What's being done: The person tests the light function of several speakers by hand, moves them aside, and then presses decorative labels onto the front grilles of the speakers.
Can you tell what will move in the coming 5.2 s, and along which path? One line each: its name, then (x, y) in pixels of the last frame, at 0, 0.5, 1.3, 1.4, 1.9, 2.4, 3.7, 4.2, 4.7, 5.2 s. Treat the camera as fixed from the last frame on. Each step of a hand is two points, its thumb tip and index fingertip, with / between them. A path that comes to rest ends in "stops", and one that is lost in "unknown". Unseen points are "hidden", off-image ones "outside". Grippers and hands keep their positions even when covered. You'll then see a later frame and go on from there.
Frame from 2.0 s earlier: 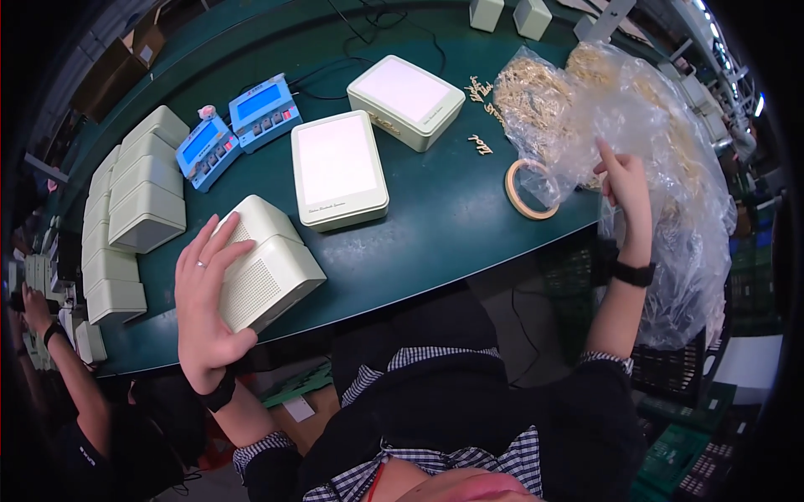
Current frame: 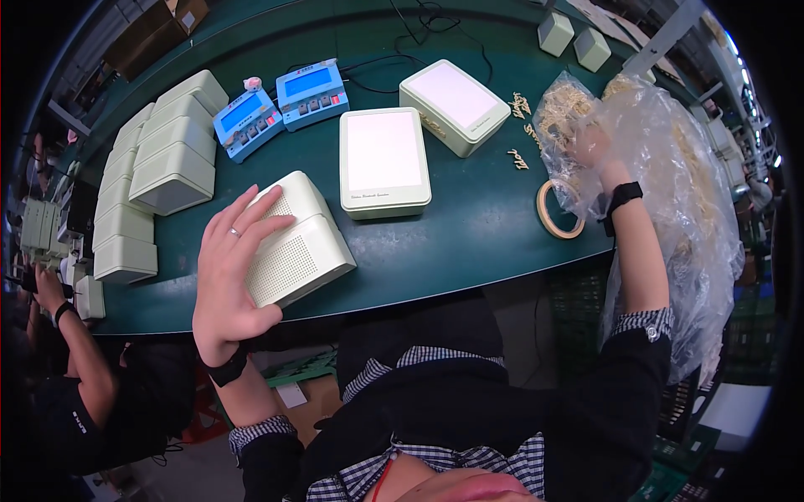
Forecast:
pale green speaker: (291, 201) (291, 201) (291, 201) (291, 201) (291, 201) (291, 201) (291, 201) (314, 234) stops
pale green speaker: (301, 259) (301, 259) (301, 259) (301, 259) (301, 259) (301, 259) (301, 259) (286, 299) (294, 297) (299, 299)
gold script label: hidden hidden hidden hidden hidden hidden (297, 307) (262, 246) stops
handful of gold script labels: hidden (584, 135) (644, 149) (649, 164) (612, 238) (496, 192) (494, 201) stops
clear plastic bag of gold labels: (575, 136) (574, 135) (585, 143) (587, 147) (572, 137) stops
left hand: (272, 308)/(285, 224) (271, 308)/(283, 222) (270, 308)/(281, 223) (271, 308)/(282, 223) (272, 307)/(282, 222) (279, 309)/(289, 222) (316, 327)/(297, 311) (239, 270)/(225, 265) (267, 256)/(261, 238) (284, 247)/(270, 227)
right hand: (568, 144)/(573, 124) (577, 140)/(579, 135) (639, 149)/(633, 137) (639, 165)/(633, 154) (598, 241)/(611, 197) (511, 187)/(508, 161) (336, 300)/(320, 292) (307, 228)/(292, 225) (316, 233)/(293, 226) (320, 238)/(295, 218)

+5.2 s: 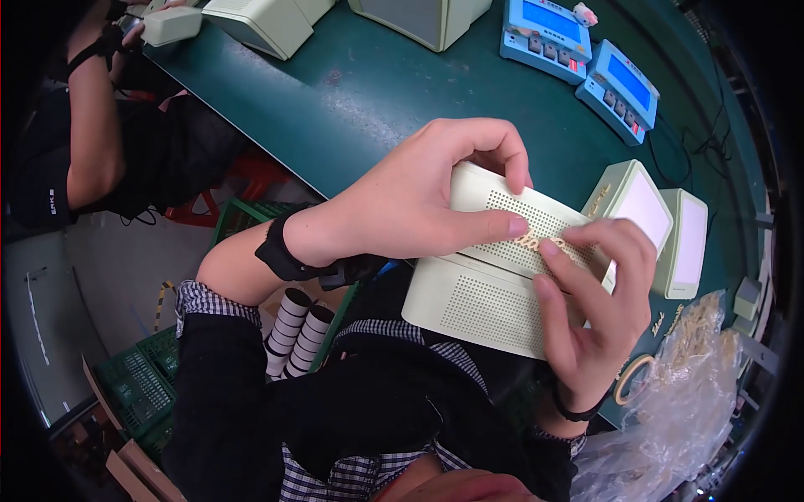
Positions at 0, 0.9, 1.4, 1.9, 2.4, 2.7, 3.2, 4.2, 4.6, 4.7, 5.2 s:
pale green speaker: (521, 226) (517, 204) (511, 196) (517, 192) (538, 225) stops
pale green speaker: (484, 307) (498, 303) (489, 282) (489, 276) (519, 314) stops
gold script label: (538, 243) (537, 226) (496, 197) (519, 203) (543, 244) stops
gold script label: hidden hidden hidden hidden hidden hidden (600, 319) (545, 337) (544, 323) (533, 320) (529, 307)
left hand: (517, 234)/(523, 194) (529, 223)/(491, 191) (529, 207)/(483, 181) (532, 174)/(489, 167) (488, 175)/(476, 128) (466, 311)/(518, 243) (480, 314)/(533, 261) (477, 333)/(503, 302) (490, 324)/(515, 313) (489, 320)/(517, 309) (479, 315)/(513, 297)
right hand: (553, 268)/(564, 233) (562, 275)/(575, 187) (546, 249)/(571, 156) (552, 223)/(565, 154) (631, 284)/(655, 257) (605, 336)/(615, 326) (599, 330)/(605, 319) (564, 363)/(574, 345) (555, 354)/(584, 329) (540, 338)/(561, 323) (528, 312)/(537, 303)

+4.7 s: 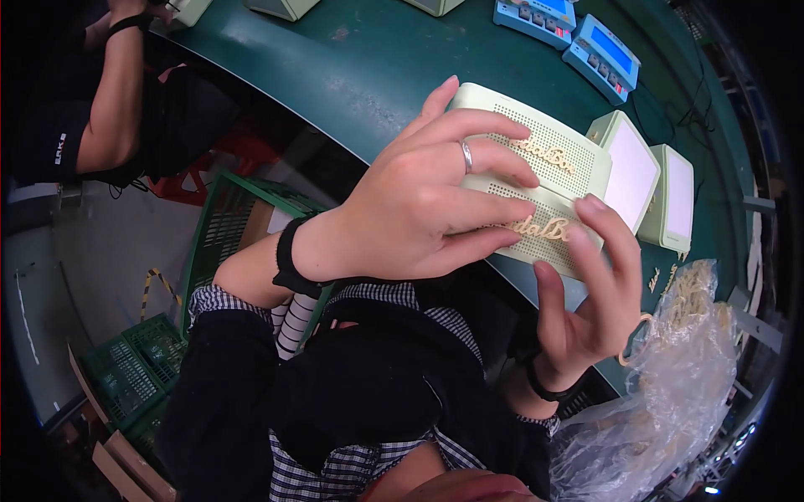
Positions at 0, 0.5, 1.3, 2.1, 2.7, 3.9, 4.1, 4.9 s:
pale green speaker: (534, 233) (534, 233) (534, 233) (506, 215) (504, 213) (498, 215) (499, 214) (510, 213)
gold script label: (543, 228) (535, 224) (534, 224) (522, 219) (519, 219) (521, 212) (521, 206) (520, 224)
left hand: (497, 240)/(526, 220) (486, 234)/(521, 206) (498, 192)/(519, 109) (519, 203)/(459, 75) (519, 204)/(461, 74) (508, 191)/(455, 72) (510, 185)/(456, 71) (498, 205)/(481, 77)
right hand: (553, 247)/(574, 218) (534, 234)/(545, 215) (528, 259)/(539, 222) (529, 233)/(541, 214) (536, 230)/(543, 214) (532, 220)/(546, 215) (539, 215)/(549, 208) (530, 237)/(542, 225)

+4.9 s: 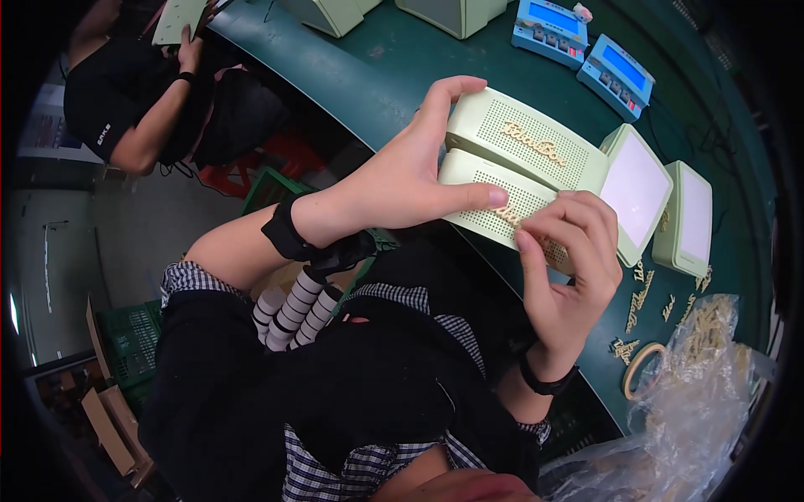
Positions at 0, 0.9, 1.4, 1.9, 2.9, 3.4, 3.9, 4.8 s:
pale green speaker: (530, 141) (532, 142) (532, 142) (532, 142) (543, 152) (548, 157) (553, 155) (553, 146)
pale green speaker: (502, 206) (503, 207) (509, 215) (506, 213) (517, 215) (509, 214) (513, 212) (513, 207)
gold script label: (513, 217) (518, 215) (518, 220) (514, 215) (504, 209) (495, 204) (482, 193) (509, 205)
left hand: (493, 199)/(482, 85) (479, 187)/(473, 94) (477, 213)/(494, 194) (479, 218)/(501, 175) (521, 218)/(445, 91) (521, 220)/(436, 94) (520, 223)/(441, 90) (528, 208)/(453, 91)
right hand: (522, 231)/(532, 217) (523, 228)/(535, 213) (521, 235)/(537, 216) (530, 233)/(540, 212) (516, 251)/(569, 198) (510, 243)/(561, 199) (505, 241)/(564, 193) (516, 241)/(572, 195)

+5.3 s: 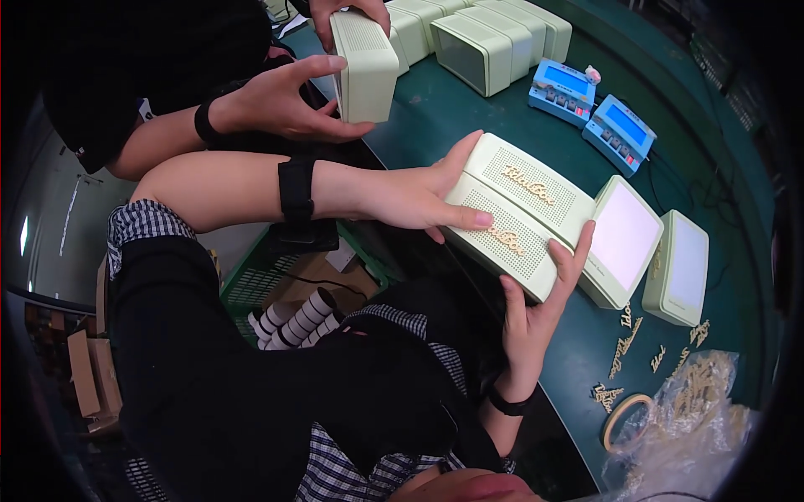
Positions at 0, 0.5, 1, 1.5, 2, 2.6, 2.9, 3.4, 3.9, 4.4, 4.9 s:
pale green speaker: (530, 186) (532, 190) (531, 189) (531, 187) (533, 201) (505, 214) (511, 216) (436, 184) (393, 204) (412, 209) (438, 225)
pale green speaker: (502, 238) (504, 243) (506, 243) (504, 241) (503, 252) (480, 301) (474, 290) (500, 277) (480, 256) (530, 246) (534, 231)
gold script label: (499, 233) (502, 241) (503, 240) (505, 239) (505, 249) hidden hidden hidden hidden hidden hidden
left hand: (496, 226)/(472, 139) (489, 224)/(470, 144) (488, 226)/(470, 145) (477, 226)/(482, 133) (476, 261)/(538, 168) (437, 279)/(475, 227) (468, 251)/(511, 206) (423, 217)/(447, 212) (386, 214)/(378, 250) (389, 218)/(435, 222) (420, 228)/(471, 249)
right hand: (505, 271)/(552, 234) (507, 275)/(553, 241) (504, 276)/(553, 243) (502, 273)/(552, 242) (504, 289)/(556, 266) (498, 313)/(490, 305) (490, 323)/(496, 300) (480, 301)/(524, 224) (470, 305)/(507, 218) (497, 276)/(574, 236) (504, 254)/(582, 236)

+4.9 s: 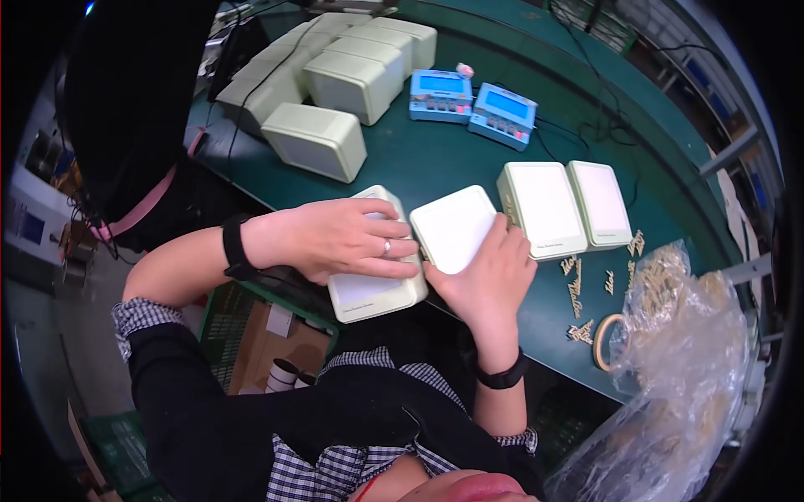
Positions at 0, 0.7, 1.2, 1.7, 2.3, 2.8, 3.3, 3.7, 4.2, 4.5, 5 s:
pale green speaker: (373, 261) (386, 215) (394, 185) stops
pale green speaker: (457, 231) (467, 214) (475, 212) stops
pale green speaker: (543, 210) (543, 210) (541, 209) (552, 279) (550, 301) (547, 305) stops
left hand: (358, 270)/(413, 271) (357, 220)/(405, 211) (397, 283)/(430, 239) (420, 272)/(446, 232) (415, 270)/(440, 233) (416, 268)/(439, 233) (413, 270)/(434, 230) (416, 266)/(437, 224) (422, 266)/(444, 228) stops
right hand: (440, 262)/(502, 218) (438, 234)/(506, 200) (514, 263)/(557, 225) (524, 313)/(583, 281) (521, 347)/(561, 312) (527, 355)/(563, 337) (523, 355)/(556, 337) (522, 355)/(552, 330) (533, 359)/(568, 357) stops

